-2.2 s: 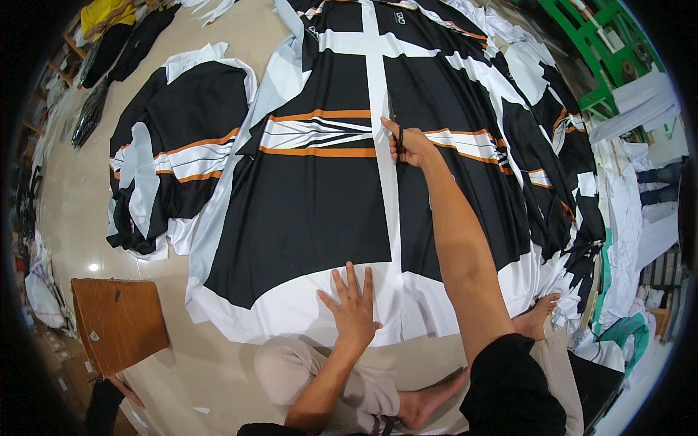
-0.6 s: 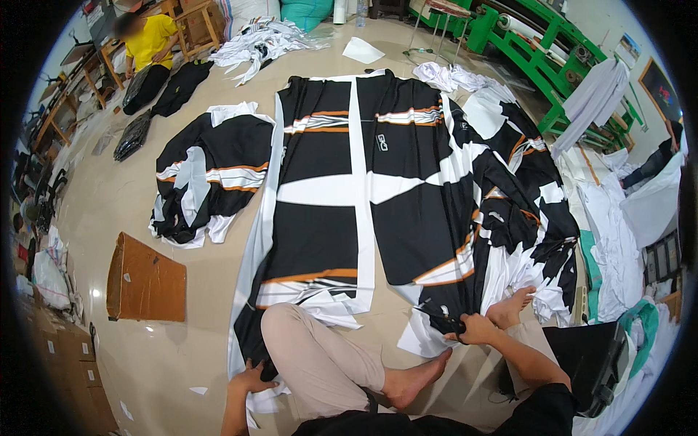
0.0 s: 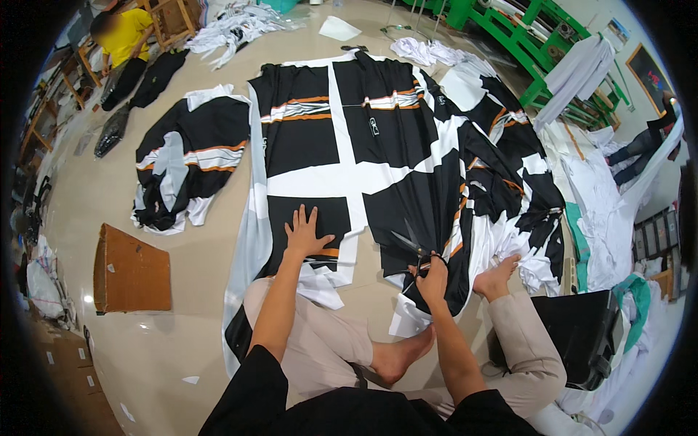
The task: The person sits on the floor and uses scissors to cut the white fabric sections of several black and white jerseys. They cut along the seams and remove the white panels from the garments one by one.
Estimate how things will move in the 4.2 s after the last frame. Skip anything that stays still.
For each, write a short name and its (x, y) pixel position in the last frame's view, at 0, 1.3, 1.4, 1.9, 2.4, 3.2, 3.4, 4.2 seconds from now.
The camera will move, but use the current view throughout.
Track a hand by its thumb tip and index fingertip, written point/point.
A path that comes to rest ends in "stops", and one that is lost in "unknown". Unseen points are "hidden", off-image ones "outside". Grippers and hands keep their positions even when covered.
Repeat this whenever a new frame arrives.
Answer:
black-handled scissors: (418, 251) (418, 272) (420, 274) (425, 276) (388, 301) (381, 265) (381, 264) (376, 237)
large black, white and orange jersey fabric sheet: (349, 183) (354, 194) (353, 194) (355, 197) (355, 200) hidden hidden (355, 197)
left hand: (332, 241)/(312, 208) (356, 258)/(342, 215) (356, 258)/(342, 215) (359, 261)/(340, 219) (360, 263)/(346, 219) unknown
right hand: (412, 268)/(434, 253) (404, 288)/(427, 278) (406, 290)/(430, 282) (410, 285)/(422, 291) (388, 303)/(389, 321) (374, 272)/(381, 288) (373, 271)/(382, 287) (370, 244)/(379, 261)

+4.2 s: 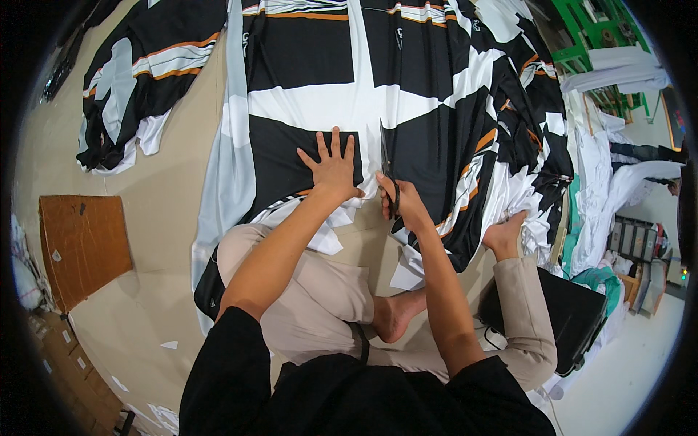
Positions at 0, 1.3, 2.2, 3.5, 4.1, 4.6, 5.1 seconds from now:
black-handled scissors: (387, 168) (384, 128) (379, 97) (376, 54) (375, 45) (370, 29) (371, 20)
right hand: (379, 176)/(387, 197) (375, 132)/(383, 153) (373, 98)/(378, 122) (370, 52)/(376, 76) (364, 43)/(372, 62) (363, 27)/(371, 49) (363, 18)/(371, 40)

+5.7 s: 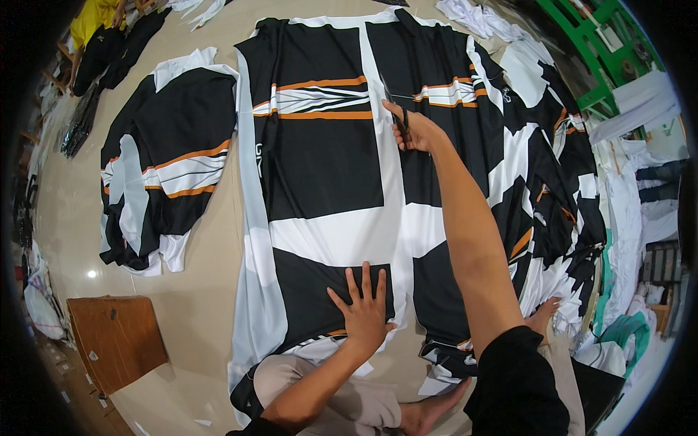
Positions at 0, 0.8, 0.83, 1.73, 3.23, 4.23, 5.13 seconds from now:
black-handled scissors: (394, 106) (394, 95) (395, 95) (482, 314) (403, 233) (397, 208) (391, 192)
large black, white and orange jersey fabric sheet: (387, 215) (387, 213) (388, 213) (359, 226) (367, 241) (368, 237) hidden
right hand: (383, 104)/(394, 126) (382, 90)/(394, 111) (383, 90)/(395, 111) (474, 325)/(492, 302) (400, 241)/(405, 263) (394, 213)/(402, 237) (382, 197)/(397, 219)

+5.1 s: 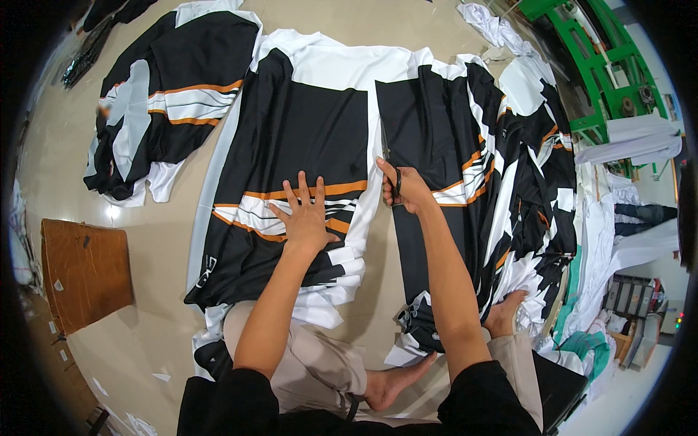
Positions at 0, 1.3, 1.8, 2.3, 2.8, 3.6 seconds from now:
black-handled scissors: (387, 155) (385, 122) (383, 111) (381, 100) (388, 98) (363, 143)
large black, white and orange jersey fabric sheet: hidden (354, 191) (354, 192) (354, 189) (348, 190) (280, 183)
right hand: (379, 157)/(388, 182) (375, 121)/(384, 145) (373, 110)/(382, 133) (370, 98)/(380, 119) (383, 86)/(384, 116) (369, 139)/(363, 174)

